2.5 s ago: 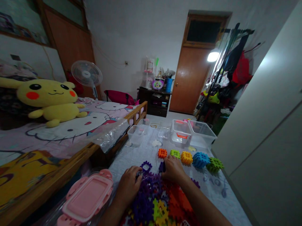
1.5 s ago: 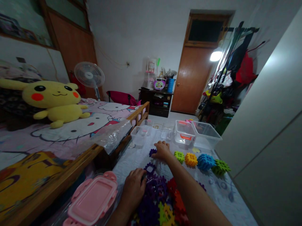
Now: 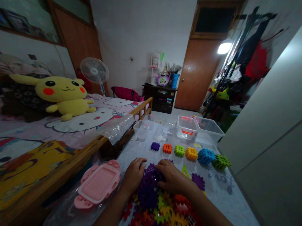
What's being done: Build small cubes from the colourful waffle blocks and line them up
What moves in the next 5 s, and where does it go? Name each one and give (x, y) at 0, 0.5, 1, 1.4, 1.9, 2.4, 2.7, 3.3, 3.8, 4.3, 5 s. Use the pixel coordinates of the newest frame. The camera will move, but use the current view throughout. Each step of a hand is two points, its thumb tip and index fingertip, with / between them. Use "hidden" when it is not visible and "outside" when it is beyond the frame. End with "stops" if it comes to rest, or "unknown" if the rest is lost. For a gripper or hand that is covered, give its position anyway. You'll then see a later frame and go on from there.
dark indigo open-frame waffle block: (169, 162) (169, 162) (173, 160) (169, 163) (168, 163) (167, 163) (160, 148) (154, 145) stops
right hand: (160, 184)/(154, 172) (157, 193)/(154, 174) (170, 166)/(171, 155) (170, 170)/(170, 162) (169, 169)/(169, 161) (167, 169)/(169, 161) (161, 153)/(163, 146) (153, 150)/(157, 143) (153, 149)/(157, 140) (200, 171)/(196, 164) (199, 181)/(195, 171)

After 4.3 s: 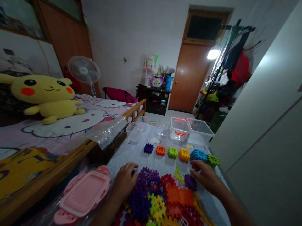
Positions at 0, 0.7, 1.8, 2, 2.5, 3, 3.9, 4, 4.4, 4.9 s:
purple waffle block: (190, 182) (189, 177) (188, 177) (187, 177) (160, 167) (154, 164) (144, 166) stops
left hand: (136, 171)/(139, 168) (135, 166)/(139, 164) (134, 165)/(140, 158) (128, 172)/(136, 165) (129, 172)/(134, 169) (129, 171)/(135, 167) (140, 169)/(144, 168) (139, 173)/(144, 170) (137, 171)/(145, 163) (141, 173)/(144, 164)
right hand: (192, 172)/(189, 166) (191, 182)/(188, 173) (189, 184)/(185, 170) (187, 182)/(184, 170) (162, 170)/(159, 166) (154, 169)/(153, 164) (181, 176)/(177, 172) (185, 174)/(182, 171) (191, 172)/(188, 169) (191, 172)/(188, 169)

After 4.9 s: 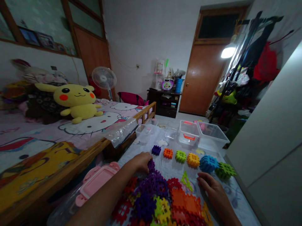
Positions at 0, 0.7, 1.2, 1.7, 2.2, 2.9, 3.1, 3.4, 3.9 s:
purple waffle block: (151, 166) (145, 150) stops
left hand: (147, 173)/(151, 165) (142, 155)/(145, 149) (144, 157)/(147, 150) (144, 157)/(148, 150) (146, 152)/(149, 144) (154, 181)/(155, 180) (152, 182)/(154, 182) (150, 171)/(153, 168) (146, 194)/(145, 185)

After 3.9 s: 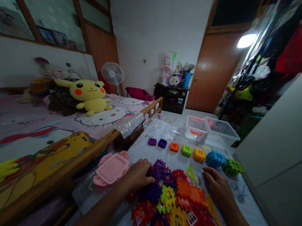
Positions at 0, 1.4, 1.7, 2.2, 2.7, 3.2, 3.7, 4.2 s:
purple waffle block: (159, 166) (159, 166) (161, 166) (163, 166) (162, 167) (150, 150) stops
left hand: (153, 181)/(152, 174) (155, 169)/(165, 154) (161, 175)/(175, 159) (157, 175)/(167, 166) (159, 175)/(166, 167) (147, 156)/(154, 149) (145, 156)/(148, 151) (149, 159)/(149, 149)

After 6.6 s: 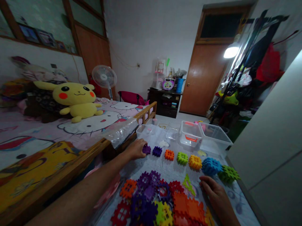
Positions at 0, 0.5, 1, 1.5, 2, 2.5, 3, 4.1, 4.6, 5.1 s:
purple waffle block: hidden hidden hidden hidden (145, 173) (147, 168) (148, 168) hidden (152, 171) (154, 170)
purple waffle block: hidden hidden hidden (154, 179) (154, 179) (154, 179) (154, 179) (155, 179) (151, 182) (150, 184)
left hand: (145, 155)/(147, 148) (146, 154)/(150, 148) (146, 154)/(150, 142) (147, 189)/(151, 181) (144, 174)/(148, 171) (139, 173)/(147, 162) (144, 170)/(148, 169) (151, 187)/(156, 178) (150, 180)/(152, 171) (150, 176)/(154, 168)

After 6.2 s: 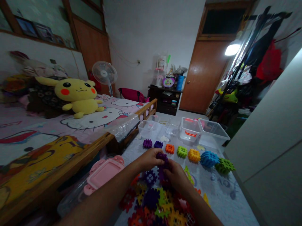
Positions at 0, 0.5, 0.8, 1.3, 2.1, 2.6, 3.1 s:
purple waffle block: (162, 158) (160, 158) (162, 156) (167, 164) (170, 173) (150, 146) (149, 142)
purple waffle block: (163, 173) (166, 174) (167, 177) (171, 177) hidden hidden hidden
left hand: (164, 165)/(165, 160) (165, 158)/(164, 156) (163, 158)/(165, 157) (170, 170)/(170, 159) (169, 182)/(171, 172) (150, 153)/(152, 146) (148, 146)/(150, 141)
right hand: (165, 172)/(160, 165) (169, 168)/(166, 166) (170, 170)/(168, 168) (171, 166)/(169, 167) (172, 170)/(169, 167) (206, 177)/(204, 174) (210, 179)/(207, 177)

